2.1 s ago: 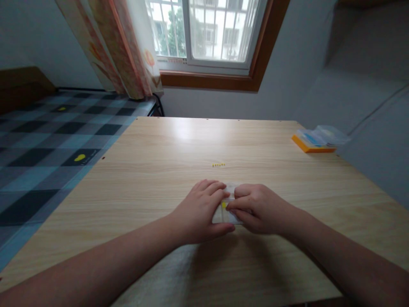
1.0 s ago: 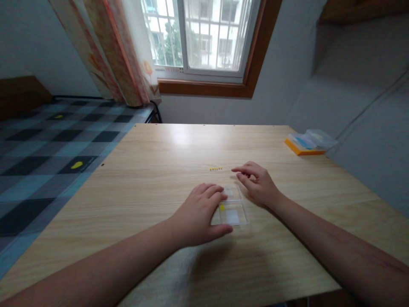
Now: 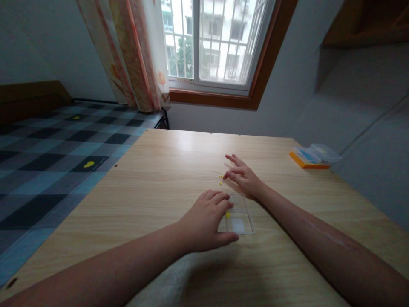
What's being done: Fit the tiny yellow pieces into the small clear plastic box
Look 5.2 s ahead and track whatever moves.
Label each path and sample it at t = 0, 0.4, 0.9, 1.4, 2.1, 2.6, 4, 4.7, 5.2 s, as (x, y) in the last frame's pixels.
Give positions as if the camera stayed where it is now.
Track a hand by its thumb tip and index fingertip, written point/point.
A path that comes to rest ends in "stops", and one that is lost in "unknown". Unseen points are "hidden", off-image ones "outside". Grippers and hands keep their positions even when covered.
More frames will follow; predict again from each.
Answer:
tiny yellow piece: (220, 184) (221, 185) (234, 175) (237, 221) (238, 215) stops
right hand: (225, 173)/(222, 179) (222, 185)/(221, 184) (233, 175)/(232, 176) (236, 222)/(236, 228) (241, 223)/(236, 229) (239, 221)/(235, 226) (237, 224)/(237, 230) (240, 220)/(244, 227) (240, 221)/(243, 229)

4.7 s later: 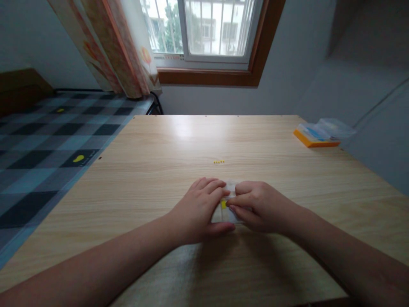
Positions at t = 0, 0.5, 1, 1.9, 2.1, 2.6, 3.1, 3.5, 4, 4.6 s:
tiny yellow piece: (215, 162) (215, 162) (215, 162) (215, 162) (215, 162) (215, 162) (213, 161) (214, 162) (217, 156) (231, 208)
tiny yellow piece: (217, 162) (217, 162) (217, 162) (217, 162) (217, 162) (217, 162) (216, 163) (215, 163) (218, 157) (232, 208)
right hand: (236, 209)/(240, 215) (236, 210)/(239, 217) (234, 210)/(240, 217) (234, 208)/(239, 214) (235, 209)/(238, 213) (242, 163)/(236, 161) (216, 162)/(214, 161) (215, 162)/(216, 163) (220, 155)/(219, 157) (235, 206)/(234, 213)

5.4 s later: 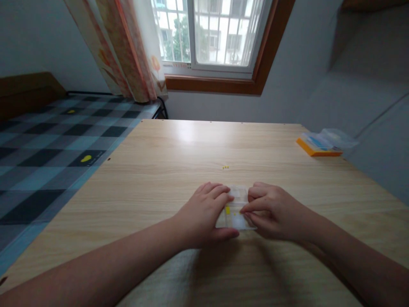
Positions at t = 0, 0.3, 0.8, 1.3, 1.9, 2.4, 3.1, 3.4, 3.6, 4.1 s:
tiny yellow piece: (240, 211) (232, 210) (231, 211) (230, 209) hidden hidden hidden hidden hidden hidden
right hand: (250, 215)/(243, 220) (243, 215)/(234, 217) (242, 215)/(237, 219) (240, 213)/(241, 220) (245, 218)/(241, 225) (241, 215)/(238, 219) stops

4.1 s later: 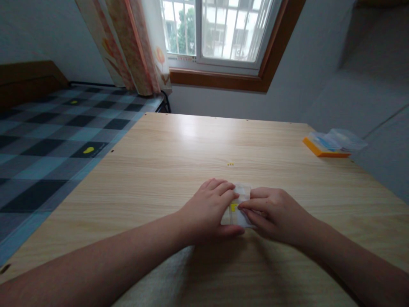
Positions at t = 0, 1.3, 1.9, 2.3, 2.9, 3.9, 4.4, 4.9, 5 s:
tiny yellow piece: (231, 165) (231, 165) (231, 165) (231, 165) (231, 163) (240, 213) (241, 212) (237, 208) (236, 207)
tiny yellow piece: (233, 165) (233, 165) (233, 165) (233, 165) (231, 164) (242, 214) stops
right hand: (247, 210)/(242, 215) (247, 209)/(246, 214) (245, 165)/(242, 165) (232, 165)/(230, 163) (231, 162)/(230, 164) (245, 212)/(241, 219) (255, 214)/(249, 219) (247, 214)/(241, 218) (245, 213)/(240, 216)

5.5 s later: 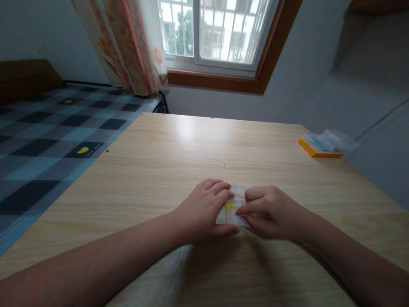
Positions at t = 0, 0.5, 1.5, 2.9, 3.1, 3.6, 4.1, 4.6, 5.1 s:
right hand: (247, 218)/(242, 223) (245, 210)/(237, 213) (243, 213)/(237, 217) (240, 213)/(237, 218) (240, 213)/(236, 217) (241, 213)/(235, 217) (240, 218)/(233, 220) (238, 217)/(234, 220) (243, 215)/(238, 218)

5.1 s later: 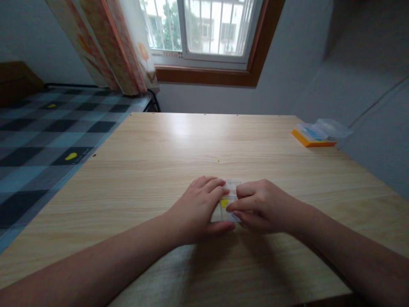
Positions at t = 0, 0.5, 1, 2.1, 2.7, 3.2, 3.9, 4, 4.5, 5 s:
tiny yellow piece: (218, 161) (218, 161) (218, 161) (218, 161) (217, 160) (238, 170) (234, 205) (236, 208) (233, 208) (226, 205)
right hand: (239, 211)/(234, 215) (236, 212)/(234, 216) (235, 212)/(234, 216) (241, 166)/(235, 165) (220, 162)/(217, 162) (239, 170)/(238, 172) (243, 206)/(240, 212) (246, 210)/(243, 218) (245, 211)/(242, 217) (238, 209)/(233, 213)

